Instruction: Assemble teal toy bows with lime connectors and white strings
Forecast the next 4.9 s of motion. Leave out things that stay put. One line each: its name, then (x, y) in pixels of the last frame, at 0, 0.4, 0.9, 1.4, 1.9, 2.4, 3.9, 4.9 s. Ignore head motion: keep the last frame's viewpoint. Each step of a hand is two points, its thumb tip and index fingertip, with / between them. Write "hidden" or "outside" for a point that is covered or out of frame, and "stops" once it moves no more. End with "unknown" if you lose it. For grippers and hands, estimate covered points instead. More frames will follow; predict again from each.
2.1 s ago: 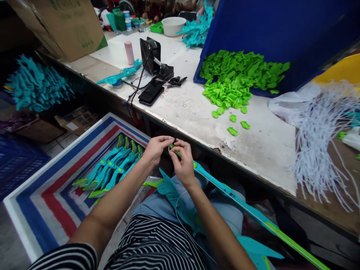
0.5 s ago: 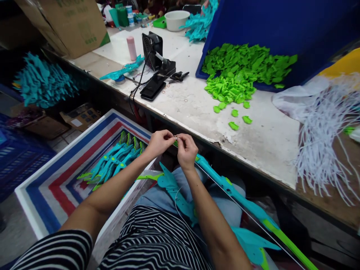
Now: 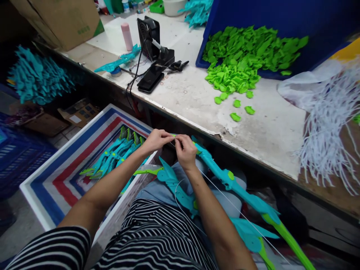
teal toy bow with lime tips: (192, 205) (192, 205) (192, 205) (192, 205) (195, 220) (194, 222) (185, 228) (187, 232)
white bow string: (236, 208) (233, 216) (178, 151) (206, 189) stops
white bow string: (175, 195) (175, 195) (188, 222) (183, 229) (147, 225) (157, 211) (161, 210) (183, 228)
left hand: (174, 138)/(175, 140) (171, 142)/(173, 141) (184, 184)/(184, 183) (174, 201)/(179, 208) (137, 175)/(137, 178) (146, 149)/(148, 153) (152, 149)/(150, 148) (156, 138)/(153, 140)
right hand: (177, 139)/(173, 141) (180, 140)/(177, 141) (186, 148)/(183, 147) (164, 163)/(162, 158) (157, 170)/(155, 158) (156, 174)/(155, 163) (149, 145)/(152, 149) (155, 145)/(151, 146)

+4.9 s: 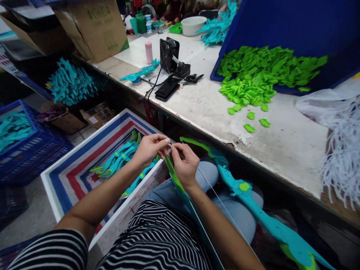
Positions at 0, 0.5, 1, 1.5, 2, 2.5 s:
teal toy bow with lime tips: (242, 189) (242, 189) (242, 189) (242, 189) (242, 189) (247, 201)
teal toy bow with lime tips: (201, 229) (203, 232) (206, 237) (205, 239) (209, 237) (210, 234)
white bow string: (200, 221) (203, 225) (198, 215) (202, 224) (213, 230) (224, 223)
left hand: (174, 140)/(170, 142) (175, 140)/(171, 143) (177, 147)/(175, 149) (175, 153)/(177, 154) (178, 153)/(178, 155) (200, 219)/(211, 213)
right hand: (172, 146)/(168, 147) (174, 143)/(169, 139) (179, 144)/(176, 148) (179, 154)/(174, 154) (186, 154)/(181, 157) (233, 191)/(230, 180)

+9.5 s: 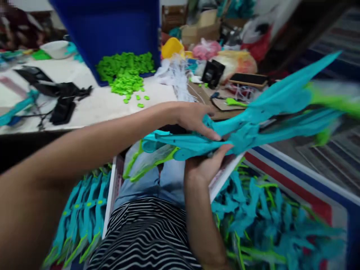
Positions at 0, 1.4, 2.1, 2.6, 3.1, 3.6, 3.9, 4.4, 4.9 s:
teal toy bow with lime tips: (228, 129) (153, 150) (154, 150) stops
teal toy bow with lime tips: (239, 141) (161, 181) stops
small lime connector: hidden (140, 105) (156, 115) (151, 147) (154, 150) (155, 147) (154, 143) hidden hidden
small lime connector: hidden (147, 98) (147, 98) (147, 98) (147, 98) (147, 98) (147, 97) (162, 112) (154, 145)
left hand: (213, 136)/(214, 118) (156, 146)/(152, 140) (148, 147)/(151, 144) (153, 141)/(155, 146) (154, 146)/(154, 145) (155, 149)/(155, 142) (153, 153)/(158, 146) (157, 148)/(153, 147) (159, 140)/(153, 147)

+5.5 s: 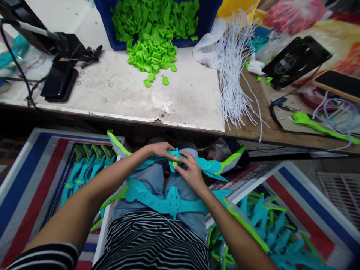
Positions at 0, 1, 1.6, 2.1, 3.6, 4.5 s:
teal toy bow with lime tips: (173, 202) (173, 202) (173, 190) (172, 189) (173, 189) (171, 198)
small lime connector: (165, 80) (165, 80) (196, 109) (193, 116) (174, 188) hidden
small lime connector: (147, 83) (147, 83) (147, 83) (147, 83) (147, 83) (190, 114)
left hand: (177, 161)/(170, 158) (169, 170)/(179, 163) (170, 190)/(168, 182) (170, 186)/(168, 180) (173, 199)/(176, 178) (173, 196)/(168, 194)
right hand: (174, 165)/(175, 159) (167, 87)/(166, 83) (191, 109)/(190, 106) (195, 121)/(192, 118) (175, 137)/(172, 135) (190, 108)/(189, 108)

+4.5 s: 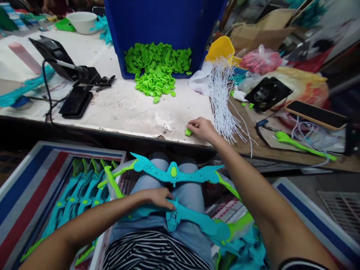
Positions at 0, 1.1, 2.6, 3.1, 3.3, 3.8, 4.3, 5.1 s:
teal toy bow with lime tips: (173, 214) (171, 218) (168, 207) (167, 205) (167, 204) (165, 203) (168, 206) (168, 206)
small lime connector: (188, 132) (171, 217) (168, 205) (168, 204) (167, 203) (165, 203) (168, 204) (168, 204)
white bow string: hidden hidden (243, 120) (242, 117) (247, 126) (261, 154) (288, 178) (286, 187)
white bow string: hidden hidden hidden hidden hidden (258, 156) (259, 179) (251, 185)
left hand: (174, 212)/(169, 211) (176, 207)/(169, 208) (171, 211)/(168, 189) (171, 209)/(170, 188) (169, 208)/(169, 188) (168, 197)/(168, 182) outside/(253, 260) outside/(254, 267)
right hand: (188, 126)/(188, 126) (171, 222)/(167, 215) (249, 145)/(250, 143) (251, 137)/(250, 135) unknown

